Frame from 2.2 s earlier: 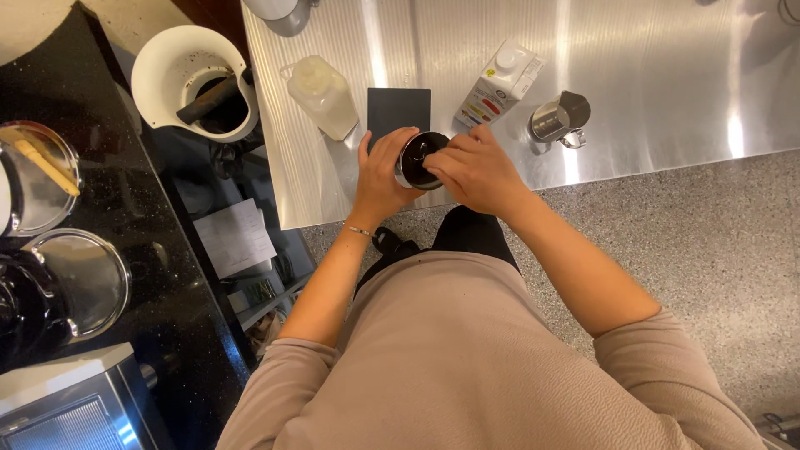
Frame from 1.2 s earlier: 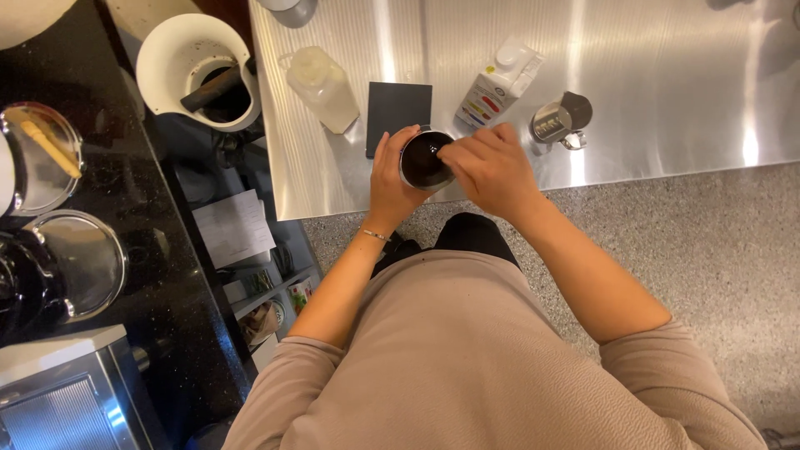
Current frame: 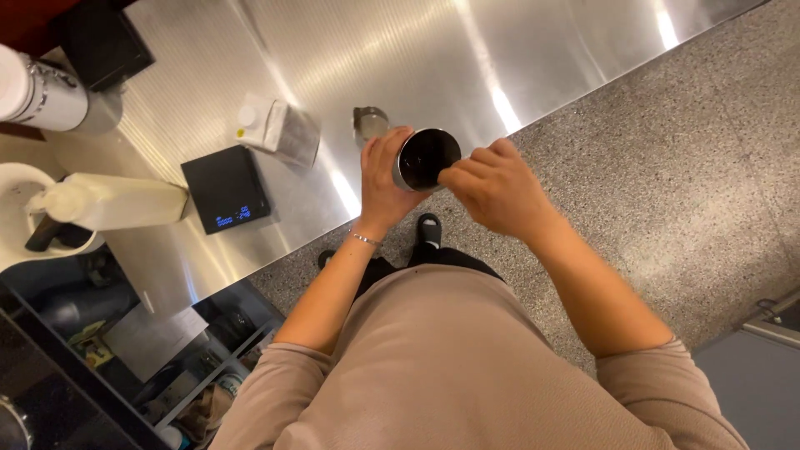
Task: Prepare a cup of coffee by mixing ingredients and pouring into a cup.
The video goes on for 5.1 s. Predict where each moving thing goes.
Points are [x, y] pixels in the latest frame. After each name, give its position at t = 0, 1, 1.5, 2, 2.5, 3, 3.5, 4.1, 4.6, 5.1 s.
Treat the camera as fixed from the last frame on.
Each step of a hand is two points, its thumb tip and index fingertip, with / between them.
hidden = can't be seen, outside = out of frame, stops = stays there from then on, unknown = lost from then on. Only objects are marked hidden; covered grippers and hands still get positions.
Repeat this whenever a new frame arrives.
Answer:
steel mixing cup: [428, 160] [495, 72] [492, 96] [556, 230] [589, 310] [597, 353] outside outside outside outside
long metal spoon: [436, 179] [496, 112] [486, 128] hidden hidden hidden hidden hidden hidden hidden
left hand: [437, 184]/[409, 133] [498, 98]/[484, 23] [491, 122]/[486, 50] [537, 254]/[578, 213] [562, 326]/[619, 305] [565, 360]/[628, 354] [641, 448]/outside outside outside outside
right hand: [453, 183]/[449, 178] [512, 145]/[493, 124] [488, 151]/[486, 138] [558, 260]/[555, 256] [595, 339]/[597, 331] [608, 379]/[617, 367] outside outside outside outside

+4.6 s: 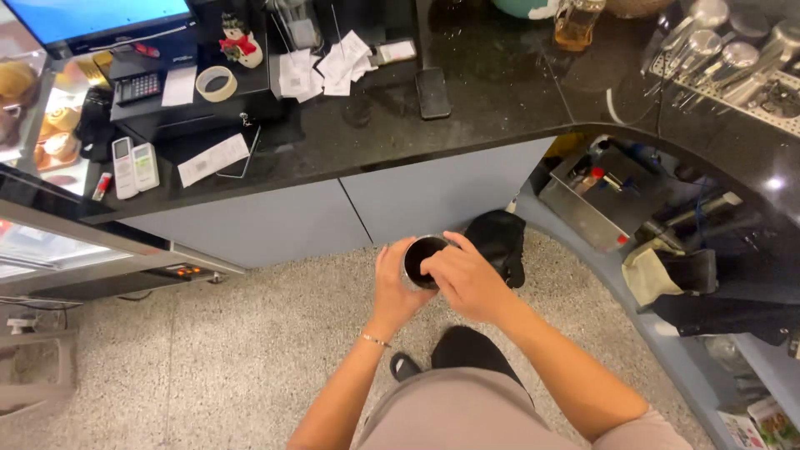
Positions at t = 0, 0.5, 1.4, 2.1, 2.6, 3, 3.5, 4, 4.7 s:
steel mixing cup: [425, 262] [414, 177] [391, 142] [378, 145] [378, 142] [379, 140] [382, 138] stops
left hand: [434, 286]/[414, 242] [420, 201]/[403, 154] [395, 166]/[382, 119] [384, 166]/[369, 123] [386, 161]/[370, 122] [386, 159]/[371, 119] [390, 156]/[374, 117] [388, 157]/[374, 116] [392, 159]/[379, 120]
right hand: [435, 274]/[429, 271] [420, 179]/[413, 177] [390, 136]/[386, 132] [375, 136]/[369, 130] [374, 135]/[369, 132] [374, 130]/[367, 124] [380, 132]/[374, 127] [379, 128]/[374, 121] [382, 135]/[376, 130]

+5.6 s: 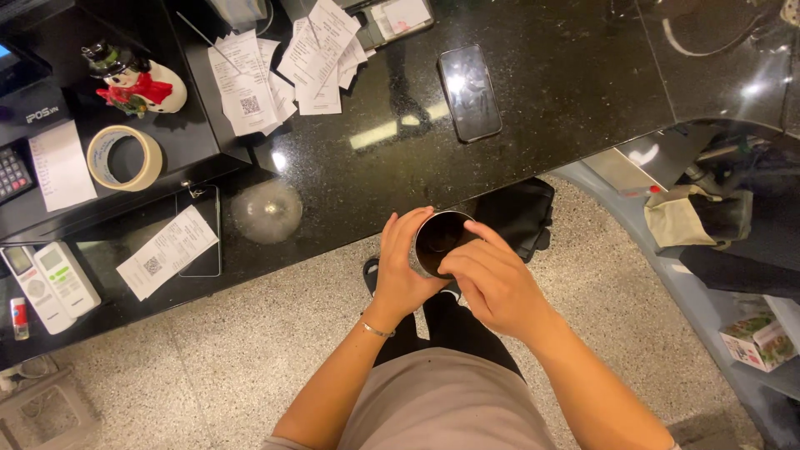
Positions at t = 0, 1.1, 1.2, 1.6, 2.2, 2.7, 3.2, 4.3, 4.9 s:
steel mixing cup: [444, 244] [456, 307] [458, 324] [477, 400] outside outside outside outside outside
left hand: [456, 270]/[431, 215] [474, 328]/[437, 288] [476, 345]/[436, 304] [496, 411]/[454, 385] outside outside outside outside outside
right hand: [457, 271]/[447, 268] [483, 339]/[476, 342] [488, 353]/[479, 356] [508, 447]/outside outside outside outside outside outside

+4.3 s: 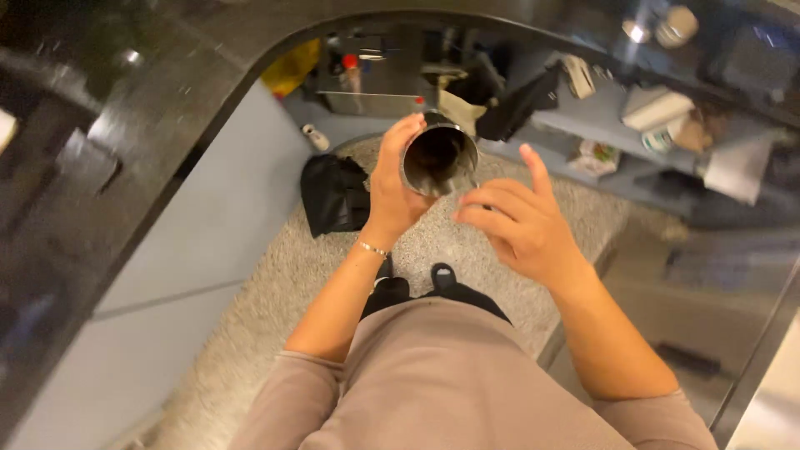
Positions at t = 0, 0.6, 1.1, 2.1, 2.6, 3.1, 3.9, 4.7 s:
steel mixing cup: [439, 157] [621, 242] [765, 437] outside outside outside outside outside
long metal spoon: [468, 181] [633, 280] outside outside outside outside hidden outside
left hand: [451, 176]/[416, 127] [603, 256]/[638, 206] [731, 439]/outside outside outside outside outside outside
right hand: [482, 218]/[462, 216] [621, 328]/[613, 313] outside outside outside outside outside outside

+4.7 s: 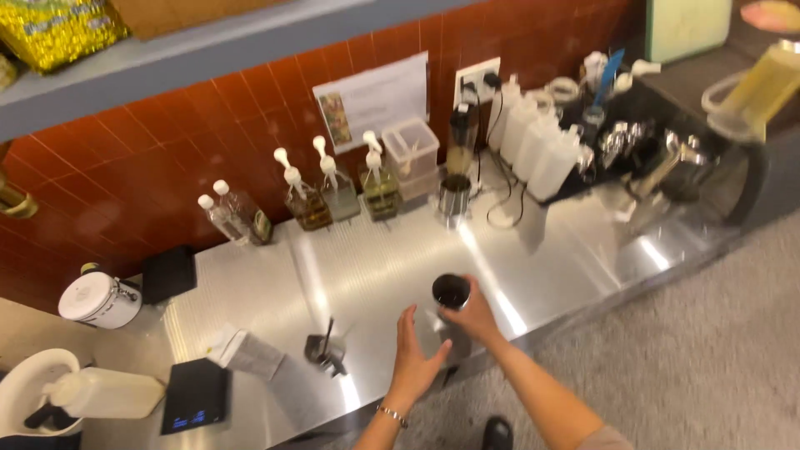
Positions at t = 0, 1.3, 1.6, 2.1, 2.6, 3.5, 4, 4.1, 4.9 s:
white ceramic coffee cup: hidden outside outside outside outside [423, 393] [265, 440] [240, 424] [171, 399]
left hand: [449, 343]/[412, 304] [517, 11]/outside outside outside outside [392, 424]/[421, 382] outside outside [240, 445]/[213, 414]
right hand: [442, 309]/[464, 274] outside outside outside outside [453, 362]/[471, 370] [301, 432]/[314, 447] [273, 424]/[283, 441] [222, 397]/[229, 386]

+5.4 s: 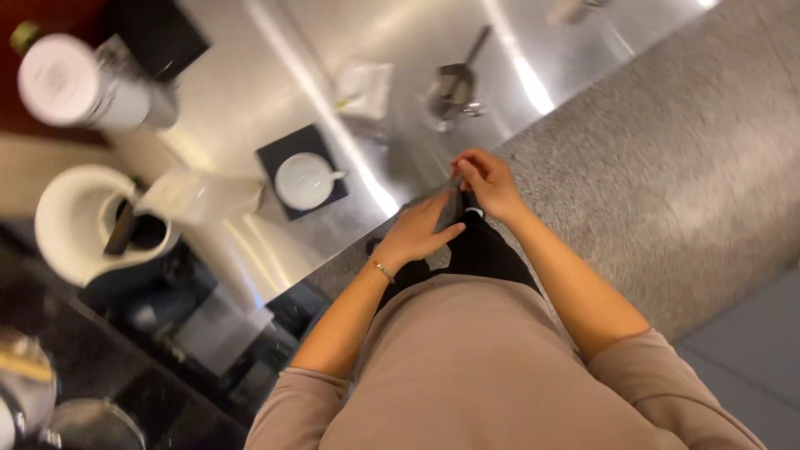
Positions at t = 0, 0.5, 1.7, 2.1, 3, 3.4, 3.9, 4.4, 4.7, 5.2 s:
steel mixing cup: outside outside [444, 128] [405, 131] [327, 149] [322, 146] [316, 137] [320, 142] [316, 138] [309, 143]
white ceramic coffee cup: [305, 181] [305, 181] [305, 181] [305, 181] [305, 181] [299, 179] [276, 178] stops
oat milk carton: [364, 99] [364, 99] [372, 90] [300, 71] [229, 116] stops
left hand: [459, 228]/[446, 188] [573, 149]/[549, 115] [382, 127]/[358, 51] [318, 66]/[259, 49] [303, 226]/[247, 211] [329, 200]/[267, 168] [330, 225]/[300, 206] [356, 224]/[327, 199] [296, 225]/[264, 217] [311, 220]/[256, 207]
right hand: [460, 165]/[453, 165] [621, 9]/outside [432, 174]/[437, 88] [392, 171]/[413, 97] [337, 180]/[306, 131] [330, 174]/[299, 123] [324, 167]/[291, 116] [329, 172]/[298, 119] [328, 169]/[291, 118] [326, 166]/[283, 129]

